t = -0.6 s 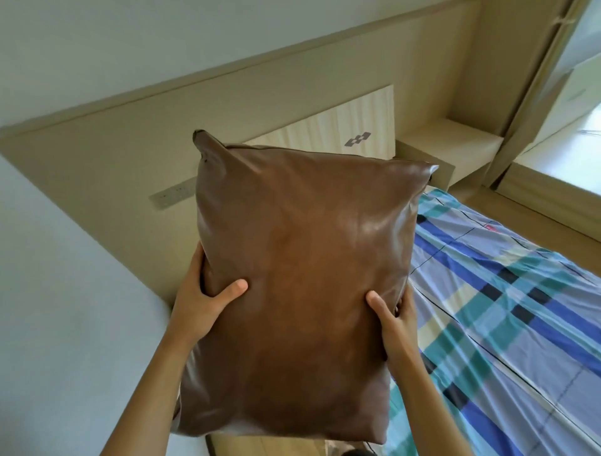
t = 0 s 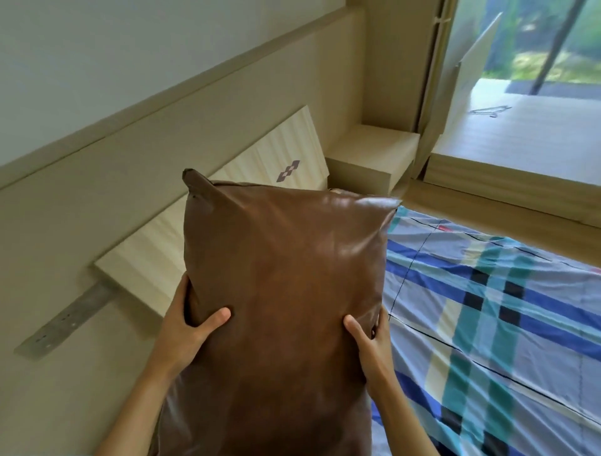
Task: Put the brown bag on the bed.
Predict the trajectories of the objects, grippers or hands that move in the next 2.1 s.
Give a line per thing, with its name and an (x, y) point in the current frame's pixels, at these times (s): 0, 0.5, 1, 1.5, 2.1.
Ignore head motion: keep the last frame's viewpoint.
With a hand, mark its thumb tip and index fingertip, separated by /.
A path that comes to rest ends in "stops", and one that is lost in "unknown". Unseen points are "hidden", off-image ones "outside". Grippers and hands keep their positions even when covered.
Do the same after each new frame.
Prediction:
brown leather pillow-like bag: (282, 324) (283, 278) (284, 267) (292, 260) (291, 259)
left hand: (228, 312)/(196, 267) (259, 257)/(253, 237) (274, 239)/(274, 234) (286, 252)/(279, 235) (283, 260)/(275, 245)
right hand: (345, 318)/(372, 293) (315, 291)/(344, 295) (303, 265)/(325, 271) (294, 265)/(322, 256) (300, 266)/(315, 260)

